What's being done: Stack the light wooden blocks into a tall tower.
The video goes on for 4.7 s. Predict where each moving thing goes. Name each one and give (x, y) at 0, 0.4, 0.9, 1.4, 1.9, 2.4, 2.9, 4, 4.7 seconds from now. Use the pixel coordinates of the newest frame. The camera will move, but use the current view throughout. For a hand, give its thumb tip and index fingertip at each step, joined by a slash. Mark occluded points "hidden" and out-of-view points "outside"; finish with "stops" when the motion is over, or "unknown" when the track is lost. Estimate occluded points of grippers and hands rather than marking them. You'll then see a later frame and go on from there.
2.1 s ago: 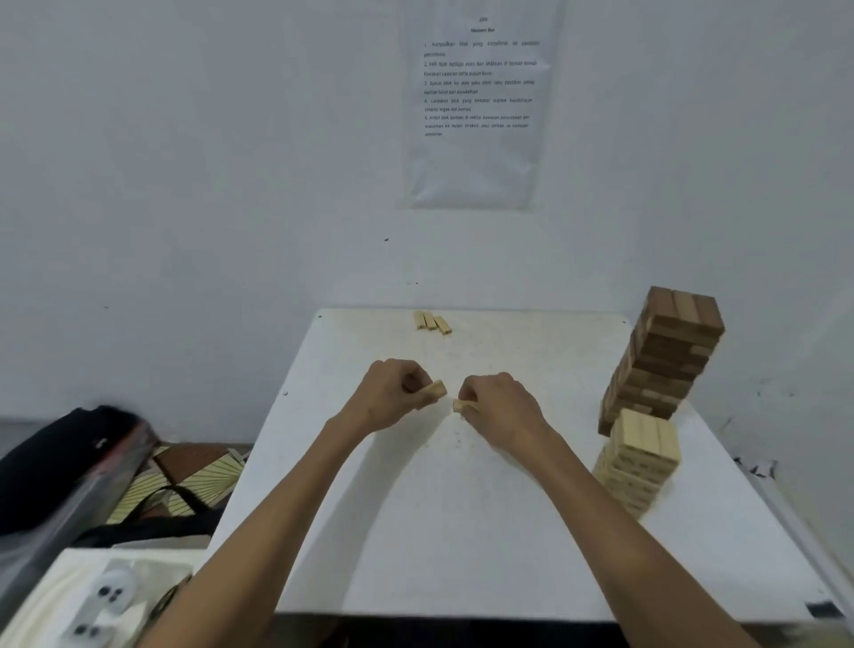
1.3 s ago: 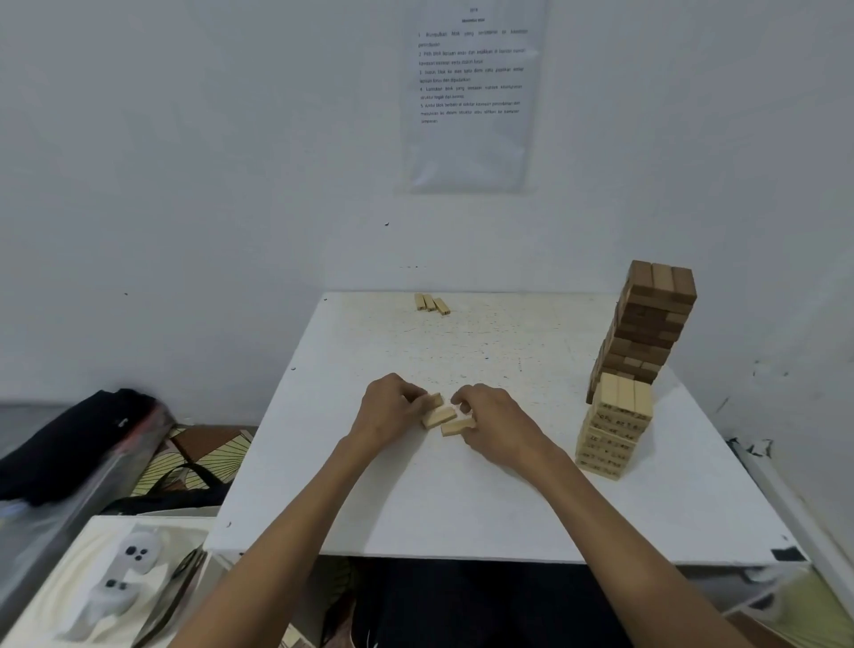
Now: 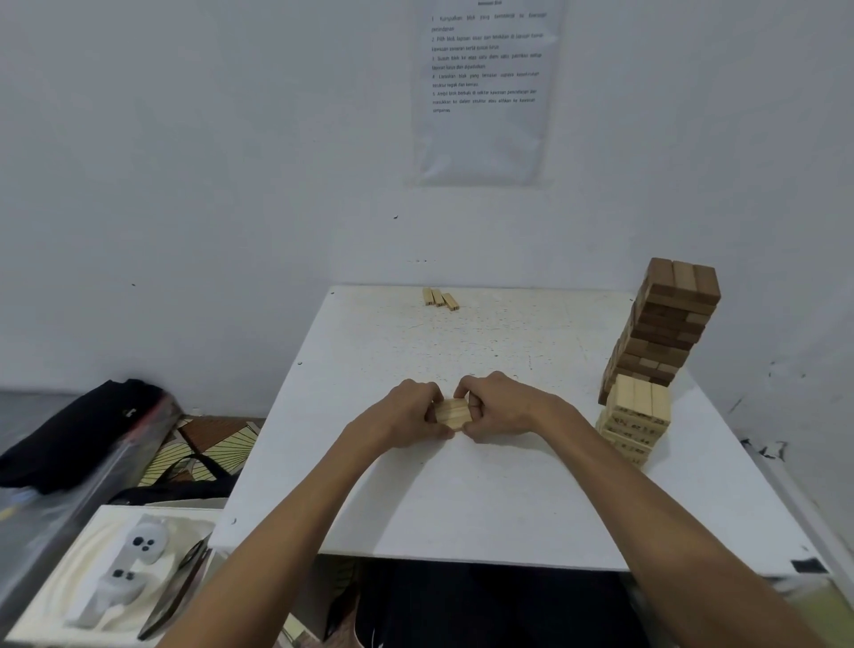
set of three light wooden blocks: (454, 413) (453, 414) (466, 380) (567, 348) (642, 382) (641, 389) (642, 388) hidden hidden
left hand: (453, 430)/(439, 407) (450, 432)/(437, 408) (464, 400)/(460, 370) (565, 365)/(559, 336) (636, 398)/(632, 369) (636, 405)/(633, 374) (635, 406)/(632, 373) (442, 311)/(438, 297) (428, 298)/(424, 289)
right hand: (469, 430)/(460, 401) (468, 434)/(460, 402) (473, 401)/(474, 369) (579, 368)/(580, 335) (658, 403)/(660, 375) (656, 411)/(660, 379) (658, 416)/(662, 381) (478, 311)/(477, 300) (437, 299)/(455, 290)

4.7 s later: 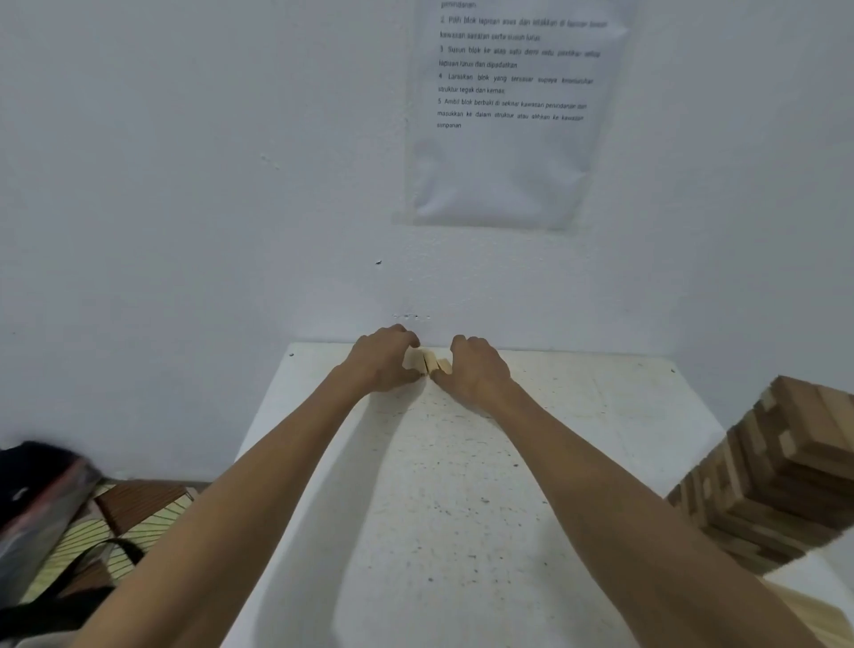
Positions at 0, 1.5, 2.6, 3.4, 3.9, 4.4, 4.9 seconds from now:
set of three light wooden blocks: (428, 361) (418, 381) (437, 471) (447, 539) (474, 622) (478, 610) (482, 614)
left hand: (421, 370)/(415, 354) (402, 393)/(392, 373) (399, 499)/(393, 471) (415, 538)/(414, 491) (428, 601)/(448, 533) (450, 643)/(457, 568) outside/(469, 555)
right hand: (432, 371)/(456, 357) (446, 376)/(444, 356) (448, 486)/(459, 431) (459, 569)/(468, 478) outside/(491, 554) (497, 640)/(496, 562) (498, 647)/(489, 557)

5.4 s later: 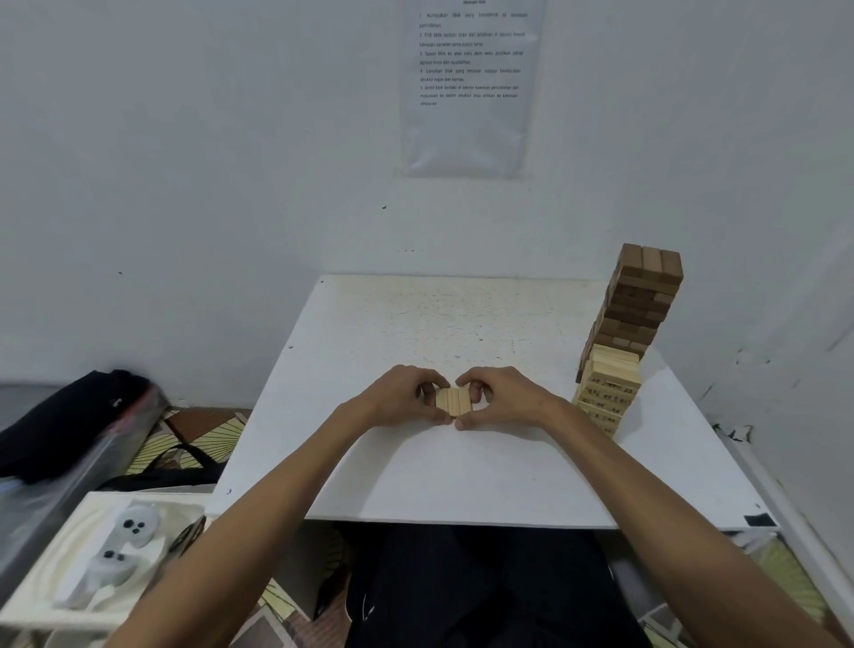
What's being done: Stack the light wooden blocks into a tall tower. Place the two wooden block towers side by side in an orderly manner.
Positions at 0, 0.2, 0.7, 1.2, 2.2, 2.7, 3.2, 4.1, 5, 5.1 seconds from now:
set of three light wooden blocks: (454, 401) (452, 400) (445, 370) (487, 320) (616, 350) (617, 356) stops
left hand: (448, 418)/(448, 390) (448, 418)/(448, 391) (443, 388)/(444, 357) (484, 337)/(483, 315) (614, 366)/(612, 341) (614, 374)/(613, 348) (616, 353)/(611, 341) (575, 430)/(579, 394) (595, 419)/(590, 389) (595, 418)/(590, 390)
right hand: (456, 425)/(456, 388) (458, 421)/(455, 391) (448, 387)/(447, 356) (490, 337)/(491, 309) (625, 369)/(626, 342) (626, 378)/(627, 349) (636, 345)/(630, 328) (618, 439)/(619, 401) (611, 414)/(618, 380) (611, 412)/(616, 380)

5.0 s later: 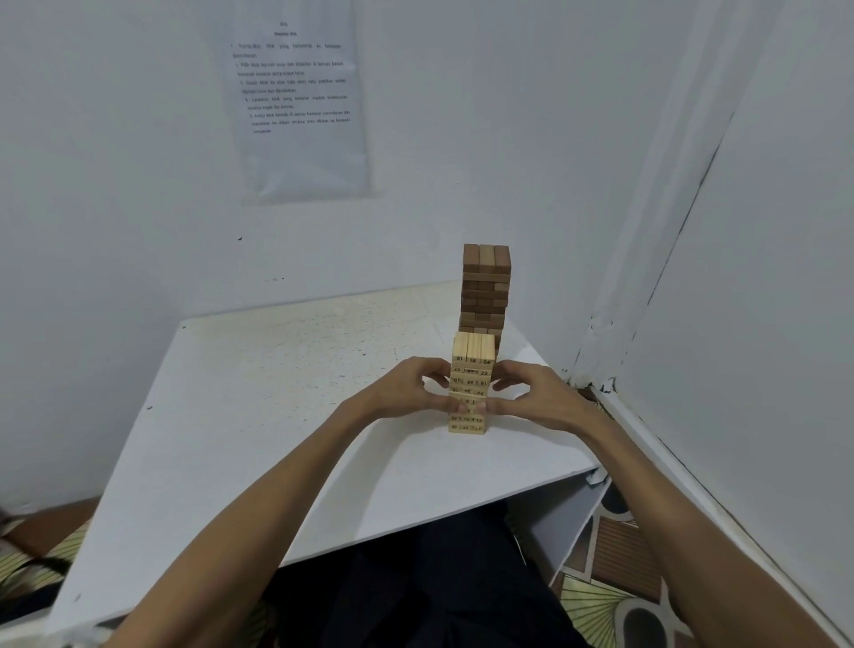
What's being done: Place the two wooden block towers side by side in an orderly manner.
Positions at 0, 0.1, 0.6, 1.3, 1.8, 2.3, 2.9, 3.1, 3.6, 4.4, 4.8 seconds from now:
set of three light wooden blocks: (474, 347) (474, 347) (474, 347) (474, 347) (474, 347) (474, 347) (474, 347) (474, 347) (473, 347) (460, 346) (410, 340)
light wooden block tower: (470, 383) (470, 384) (470, 384) (469, 383) (469, 383) (469, 383) (470, 383) (470, 382) (471, 383) (458, 382) (411, 375)
left hand: (466, 405)/(462, 379) (466, 405)/(462, 379) (463, 403)/(461, 379) (460, 399)/(458, 376) (460, 407)/(459, 378) (460, 419)/(458, 392) (463, 433)/(462, 402) (461, 431)/(458, 402) (456, 432)/(450, 383) (447, 431)/(431, 367) (401, 422)/(383, 360)
right hand: (477, 397)/(479, 366) (477, 396)/(477, 366) (479, 396)/(479, 361) (478, 393)/(478, 366) (478, 411)/(477, 377) (479, 423)/(480, 394) (481, 435)/(482, 400) (477, 435)/(479, 400) (477, 435)/(484, 376) (465, 431)/(478, 367) (419, 425)/(431, 360)

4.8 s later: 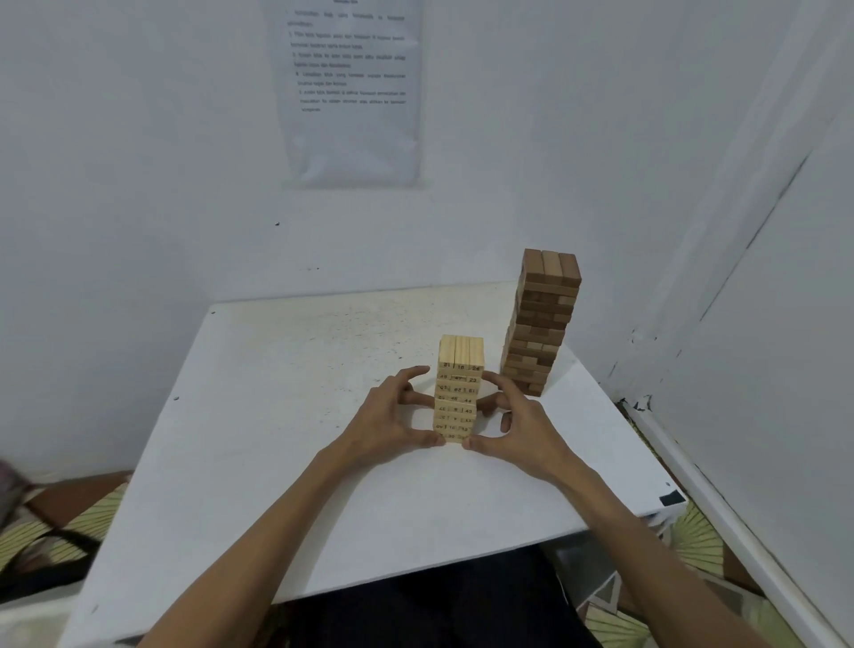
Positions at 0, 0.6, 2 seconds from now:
set of three light wooden blocks: (460, 351) (353, 316) (323, 292)
light wooden block tower: (458, 389) (357, 352) (326, 325)
left hand: (443, 439)/(425, 368) (352, 398)/(330, 337) (282, 297)/(283, 288)
right hand: (462, 444)/(478, 373) (365, 398)/(378, 336) (362, 303)/(348, 289)

